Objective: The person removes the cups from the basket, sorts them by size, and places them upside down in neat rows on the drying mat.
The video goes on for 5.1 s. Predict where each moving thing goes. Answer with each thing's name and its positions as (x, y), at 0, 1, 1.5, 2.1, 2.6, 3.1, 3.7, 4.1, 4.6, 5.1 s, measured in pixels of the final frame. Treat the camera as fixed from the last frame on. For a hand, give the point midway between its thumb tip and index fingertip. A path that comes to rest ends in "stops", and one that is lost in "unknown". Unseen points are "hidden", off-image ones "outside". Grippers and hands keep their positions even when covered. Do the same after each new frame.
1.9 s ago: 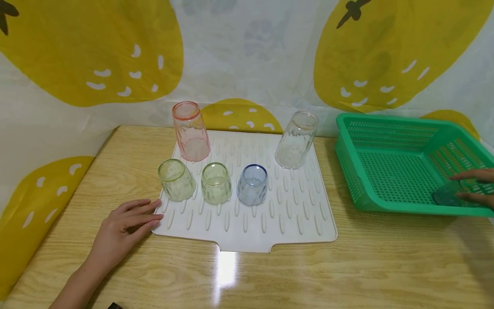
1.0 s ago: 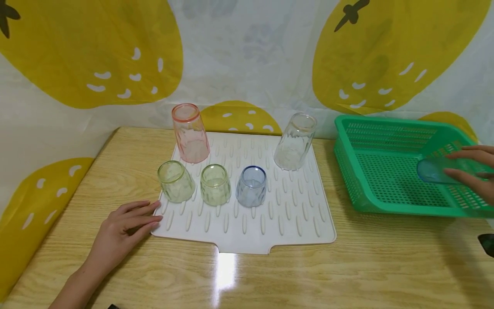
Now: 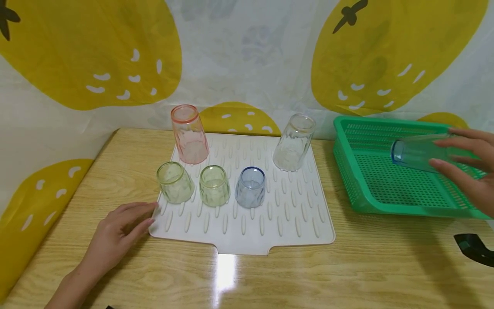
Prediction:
small blue translucent cup: (421, 153) (351, 165) (315, 184) (282, 209) (277, 214) (273, 212) (271, 217) (270, 219) (269, 218) (270, 222)
left hand: (157, 215) (173, 206) (213, 217) (251, 216) (261, 219) (261, 217) (260, 220) (263, 221) (265, 219) (267, 224)
right hand: (447, 146) (378, 174) (338, 195) (305, 220) (302, 226) (300, 223) (292, 220) (285, 225) (273, 233) (270, 240)

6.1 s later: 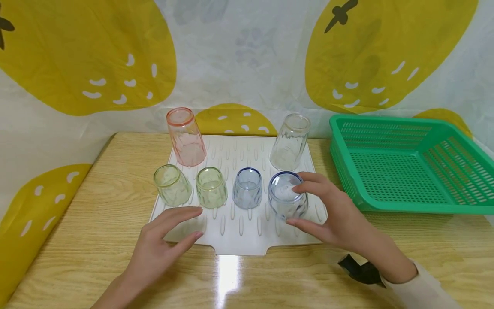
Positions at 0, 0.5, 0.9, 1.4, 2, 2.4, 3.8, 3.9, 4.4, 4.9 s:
small blue translucent cup: (287, 196) (300, 182) (303, 178) (299, 180) (294, 186) stops
left hand: (205, 226) (170, 223) (164, 221) (165, 225) stops
right hand: (300, 207) (316, 187) (317, 181) (313, 183) (308, 190) (306, 193) (297, 190) stops

